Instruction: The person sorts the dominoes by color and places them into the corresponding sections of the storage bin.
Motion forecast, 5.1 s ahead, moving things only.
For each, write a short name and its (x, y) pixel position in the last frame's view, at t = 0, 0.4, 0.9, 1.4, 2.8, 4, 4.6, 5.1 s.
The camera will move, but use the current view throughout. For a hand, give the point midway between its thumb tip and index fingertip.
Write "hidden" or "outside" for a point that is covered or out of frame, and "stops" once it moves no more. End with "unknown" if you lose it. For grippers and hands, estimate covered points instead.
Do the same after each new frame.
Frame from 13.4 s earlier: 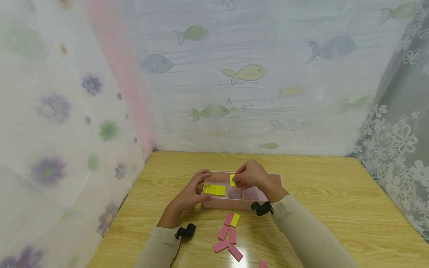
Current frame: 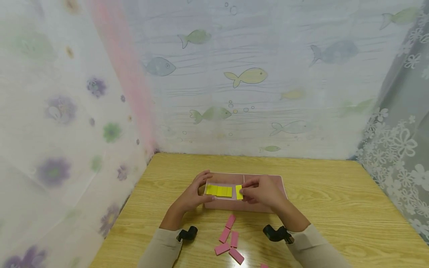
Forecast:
yellow domino: (239, 192) (238, 186) (239, 178) (235, 176) (234, 180) (233, 181) (236, 184) (235, 191)
right hand: (239, 190) (238, 184) (239, 177) (234, 174) (233, 179) (232, 180) (234, 182) (234, 183)

